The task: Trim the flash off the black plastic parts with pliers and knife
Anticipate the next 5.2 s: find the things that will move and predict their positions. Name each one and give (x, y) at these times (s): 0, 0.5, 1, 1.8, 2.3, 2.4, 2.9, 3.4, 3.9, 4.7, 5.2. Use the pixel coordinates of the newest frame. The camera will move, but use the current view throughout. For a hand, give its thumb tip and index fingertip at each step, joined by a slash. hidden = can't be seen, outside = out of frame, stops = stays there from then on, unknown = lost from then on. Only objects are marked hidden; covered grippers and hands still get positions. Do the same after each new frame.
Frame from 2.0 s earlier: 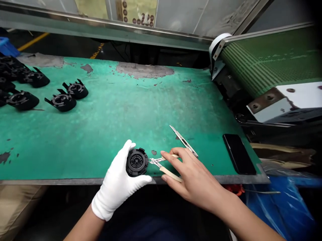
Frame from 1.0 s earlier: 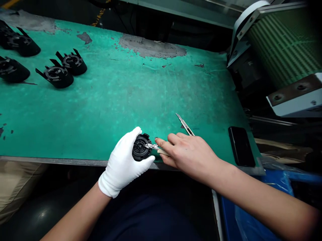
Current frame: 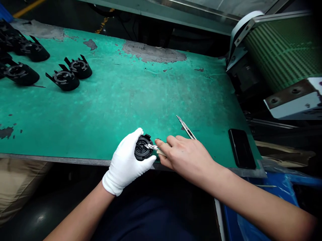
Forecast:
round black plastic part: (143, 148) (143, 147) (143, 147) (143, 147) (141, 145) (141, 145) (136, 146) (137, 144) (127, 135) (135, 144) (124, 136)
cream-handled cutting pliers: (158, 149) (160, 150) (159, 147) (161, 145) (196, 116) stops
slim metal knife: (187, 129) (187, 129) hidden hidden (186, 126) (186, 125) (170, 140) (161, 136) (168, 139) (178, 120) (145, 138)
left hand: (151, 154)/(142, 131) (152, 155)/(142, 132) (151, 154)/(141, 130) (150, 155)/(141, 130) (146, 158)/(134, 127) (150, 158)/(134, 128) (138, 153)/(135, 127) (142, 152)/(134, 126) (121, 139)/(109, 114) (138, 150)/(135, 124) (131, 146)/(118, 119)
right hand: (162, 152)/(159, 143) (164, 155)/(158, 139) (163, 152)/(156, 138) (169, 146)/(161, 136) (189, 125)/(192, 115) (187, 132)/(188, 122) (176, 146)/(167, 135) (170, 139)/(164, 131) (174, 143)/(165, 134) (179, 124)/(176, 119) (154, 141)/(146, 134)

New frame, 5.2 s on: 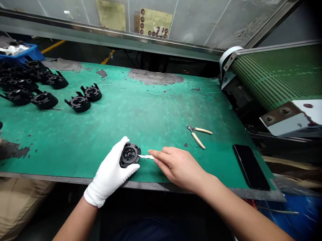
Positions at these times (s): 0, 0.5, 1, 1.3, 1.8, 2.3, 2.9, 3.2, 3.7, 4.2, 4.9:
round black plastic part: (130, 155) (136, 159) (138, 159) (138, 158) (137, 157) (137, 158) (148, 169) stops
slim metal knife: (149, 157) (170, 135) (151, 161) (148, 161) (147, 158) (147, 160) (162, 165) (161, 173) (162, 174) (163, 172) (173, 170)
left hand: (136, 165)/(124, 139) (134, 165)/(135, 142) (147, 168)/(132, 140) (148, 166)/(132, 140) (147, 165)/(133, 140) (147, 165)/(132, 141) (155, 178)/(143, 149) (160, 178)/(146, 151) (160, 179)/(147, 151) (160, 179)/(147, 151) (158, 179)/(150, 167)
right hand: (158, 160)/(151, 153) (172, 139)/(168, 136) (159, 164)/(153, 156) (154, 163)/(149, 157) (154, 160)/(149, 155) (155, 162)/(151, 156) (166, 169)/(164, 173) (168, 180)/(163, 179) (169, 181)/(163, 178) (170, 179)/(169, 182) (180, 176)/(172, 173)

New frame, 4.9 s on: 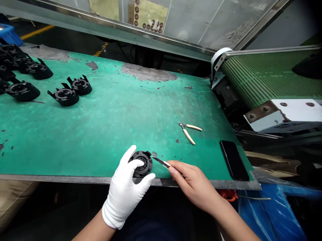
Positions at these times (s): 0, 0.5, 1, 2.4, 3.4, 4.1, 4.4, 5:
round black plastic part: (141, 165) (141, 165) (140, 163) (141, 164) (148, 158) (148, 158) (147, 159) (144, 161)
slim metal knife: (164, 164) (152, 168) (160, 158) (154, 169) (163, 159) (162, 164) (159, 170) (158, 152)
left hand: (149, 173)/(141, 161) (150, 171)/(132, 147) (147, 173)/(135, 147) (148, 173)/(137, 149) (156, 168)/(141, 140) (158, 167)/(146, 144) (158, 167)/(142, 144) (150, 183)/(131, 157)
right hand: (170, 169)/(162, 167) (150, 172)/(142, 163) (168, 163)/(161, 161) (162, 178)/(153, 171) (172, 166)/(163, 155) (171, 174)/(162, 162) (167, 177)/(157, 166) (164, 156)/(155, 149)

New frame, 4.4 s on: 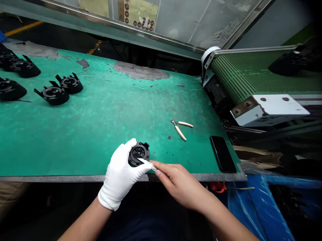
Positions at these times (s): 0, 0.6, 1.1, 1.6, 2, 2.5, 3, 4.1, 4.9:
slim metal knife: (150, 165) (149, 147) (149, 154) (151, 160) (149, 157) (148, 155) (148, 154) (152, 159) (149, 158)
left hand: (149, 163)/(134, 140) (141, 177)/(122, 153) (144, 163)/(129, 140) (144, 163)/(129, 141) (146, 165)/(128, 140) (144, 161)/(131, 141) (144, 161)/(131, 141) (147, 161)/(135, 145) (136, 164)/(140, 139)
right hand: (158, 171)/(148, 162) (155, 152)/(147, 145) (157, 158)/(150, 154) (157, 167)/(149, 160) (156, 162)/(149, 155) (155, 158)/(151, 150) (155, 159)/(150, 150) (158, 164)/(155, 158) (156, 159)/(153, 157)

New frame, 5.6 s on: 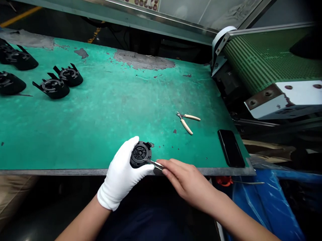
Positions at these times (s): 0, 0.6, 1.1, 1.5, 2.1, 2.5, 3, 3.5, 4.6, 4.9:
round black plastic part: (140, 155) (142, 154) (141, 155) (142, 155) (134, 147) (139, 153) (143, 154) (145, 154) (138, 150) (139, 151)
slim metal knife: (157, 165) (154, 166) (153, 162) (151, 164) (160, 153) (155, 151) (154, 149) (153, 149) (149, 160) (149, 159)
left hand: (152, 165)/(137, 138) (153, 165)/(138, 139) (152, 164)/(138, 139) (153, 166)/(140, 138) (142, 157)/(131, 130) (141, 160)/(138, 134) (145, 156)/(138, 136) (148, 155)/(139, 137) (142, 160)/(135, 132) (141, 161)/(137, 132)
right hand: (167, 170)/(158, 162) (162, 171)/(153, 162) (160, 169)/(151, 161) (158, 172)/(151, 168) (168, 158)/(159, 150) (162, 154)/(155, 148) (162, 154)/(157, 147) (160, 153)/(156, 146) (156, 164)/(150, 161) (156, 163)/(150, 162)

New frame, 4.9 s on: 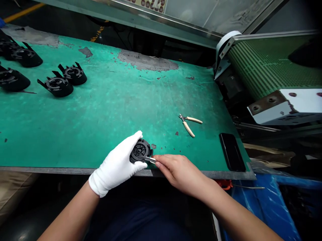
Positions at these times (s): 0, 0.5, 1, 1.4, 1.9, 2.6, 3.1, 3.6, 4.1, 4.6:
slim metal knife: (150, 159) (163, 153) (154, 149) (154, 150) (153, 150) (154, 145) (154, 150) (162, 145) (168, 161) (165, 164)
right hand: (158, 163)/(152, 163) (167, 157)/(158, 153) (162, 152)/(155, 145) (161, 153)/(154, 146) (160, 153)/(155, 146) (160, 151)/(156, 143) (162, 153)/(156, 147) (168, 150)/(163, 143) (173, 167)/(165, 157) (171, 172)/(163, 161)

